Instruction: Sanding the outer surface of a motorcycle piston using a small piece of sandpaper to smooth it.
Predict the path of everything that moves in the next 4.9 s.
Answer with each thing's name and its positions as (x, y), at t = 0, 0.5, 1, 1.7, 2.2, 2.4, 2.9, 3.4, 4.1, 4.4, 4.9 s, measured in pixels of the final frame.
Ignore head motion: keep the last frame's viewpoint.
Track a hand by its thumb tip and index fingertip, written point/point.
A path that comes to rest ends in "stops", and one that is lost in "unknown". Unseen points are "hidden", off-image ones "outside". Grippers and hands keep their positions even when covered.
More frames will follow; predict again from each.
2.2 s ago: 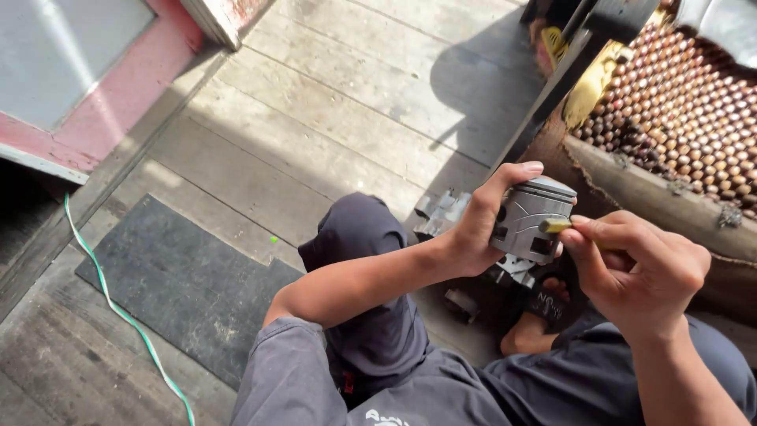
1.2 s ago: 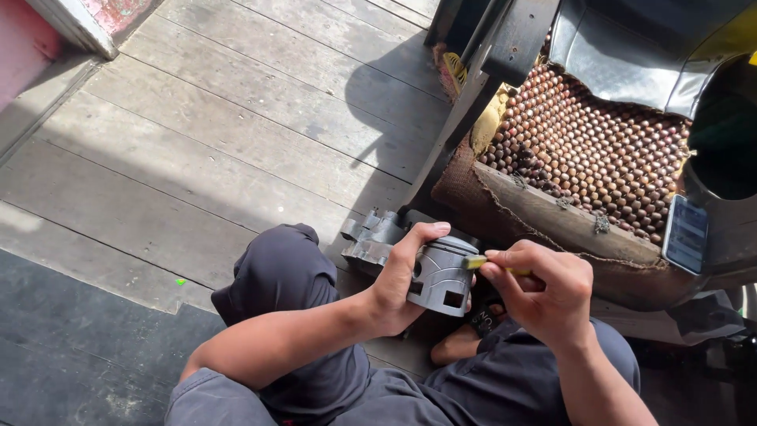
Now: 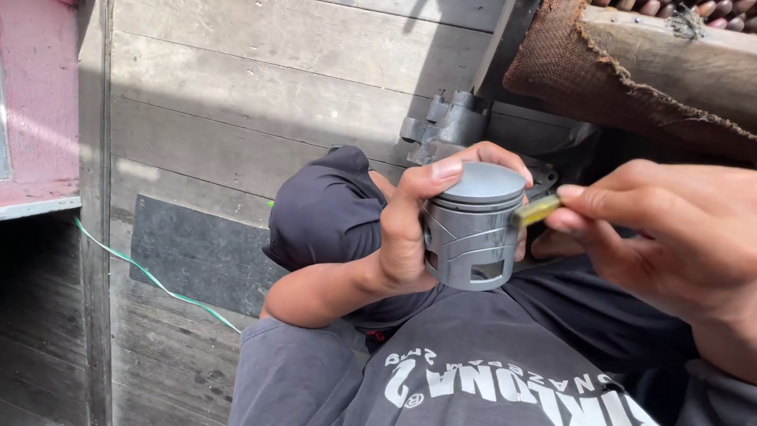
gray metal motorcycle piston: (473, 225) (466, 234) (455, 249) (466, 258) (472, 258) (474, 253) (473, 226) (474, 218) (460, 219) stops
small yellow brush: (549, 207) (532, 207) (523, 223) (504, 299) (535, 244) (523, 250) (504, 243) (493, 243) (491, 242) (479, 263) (501, 246)
left hand: (442, 167)/(518, 175) (431, 174)/(515, 189) (415, 183)/(510, 203) (458, 279)/(512, 219) (519, 256)/(494, 213) (513, 244)/(487, 202) (504, 219)/(481, 176) (502, 216)/(478, 169) (503, 224)/(456, 170) (495, 213)/(447, 165) (499, 219)/(446, 166)
right hand: (547, 228)/(559, 226) (523, 229)/(543, 229) (515, 243)/(533, 239) (511, 287)/(526, 279) (537, 259)/(553, 254) (527, 253)/(543, 255) (511, 245)/(522, 241) (498, 248)/(509, 244) (499, 231)/(517, 234) (491, 248)/(504, 251) (507, 243)/(527, 244)

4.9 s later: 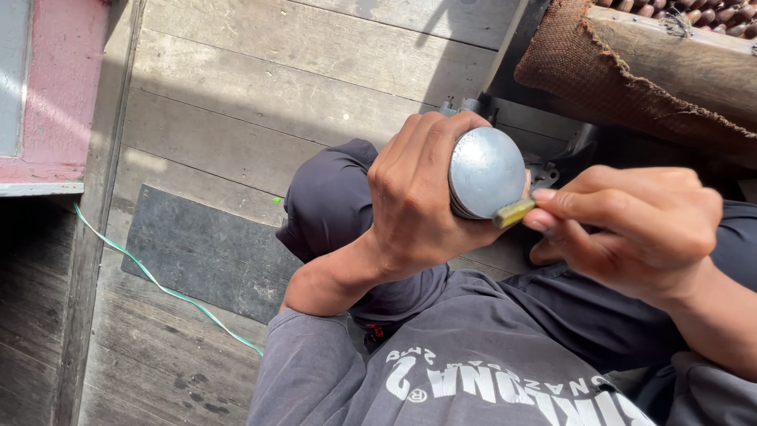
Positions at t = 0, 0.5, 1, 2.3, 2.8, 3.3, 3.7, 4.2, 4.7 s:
gray metal motorcycle piston: (485, 175) (483, 173) (493, 178) (495, 179) (494, 199) (495, 197) (492, 194) stops
small yellow brush: (525, 208) (515, 212) (512, 217) (537, 185) (550, 184) (538, 204) (522, 213) (534, 191) (549, 169)
left hand: (525, 182)/(482, 122) (523, 183)/(477, 118) (522, 211)/(498, 142) (524, 198)/(506, 139) (532, 213)/(517, 154) (536, 209)/(507, 147) (527, 202)/(508, 143) stops
right hand: (532, 205)/(551, 206) (524, 200)/(544, 203) (526, 213)/(535, 206) (538, 195)/(554, 196) (548, 200)/(565, 203) (547, 215)/(549, 210) (531, 204)/(545, 204) (533, 204)/(547, 201) (537, 185)/(560, 196)

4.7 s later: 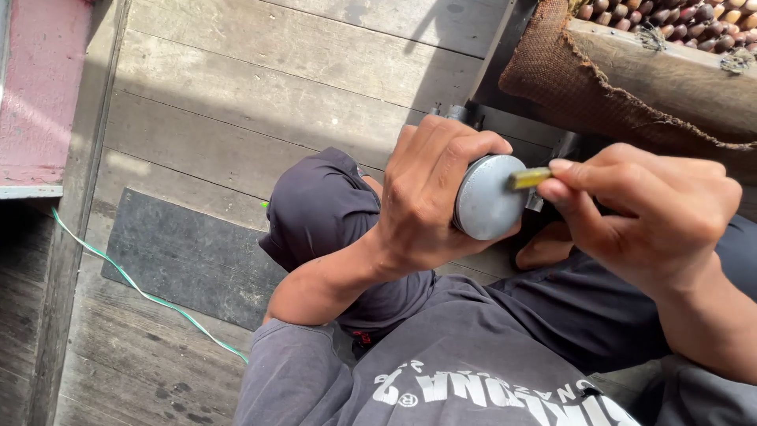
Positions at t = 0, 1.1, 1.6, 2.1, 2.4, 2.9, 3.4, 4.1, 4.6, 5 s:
gray metal motorcycle piston: (488, 196) (488, 186) (495, 190) (490, 202) (499, 205) (517, 197) (520, 200) (517, 206) (512, 204) (509, 198)
small yellow brush: (542, 176) (545, 163) (691, 84) (584, 233) (549, 230) (559, 219) (578, 173) (569, 193) (547, 230) (555, 199)
left hand: (523, 204)/(503, 145) (517, 197)/(498, 138) (539, 242)/(534, 156) (469, 129)/(547, 141) (485, 132)/(556, 142) (512, 131)/(563, 149) (517, 139)/(564, 157) (511, 147)/(558, 164) (503, 144)/(554, 158) (498, 142)/(547, 152)
right hand: (530, 192)/(552, 203) (539, 172)/(557, 180) (657, 76)/(690, 69) (602, 231)/(624, 208) (570, 210)/(592, 216) (571, 208)/(593, 226) (583, 188)/(597, 185) (572, 215)/(586, 213) (560, 228)/(578, 222) (560, 203)/(576, 202)

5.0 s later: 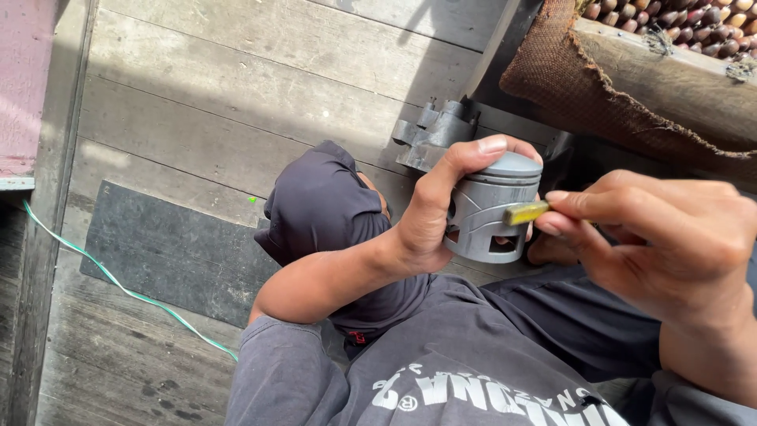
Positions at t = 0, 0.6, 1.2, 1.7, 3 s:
small yellow brush: (538, 209) (519, 226) (507, 248) (508, 255) (516, 234)
left hand: (482, 151)/(531, 161) (481, 153)/(528, 163) (487, 157)/(533, 174) (485, 160)/(533, 173) (494, 175)/(515, 159)
right hand: (543, 214)/(559, 213) (541, 207)/(558, 224) (532, 238)/(543, 239) (531, 246)/(543, 245) (544, 228)/(552, 228)

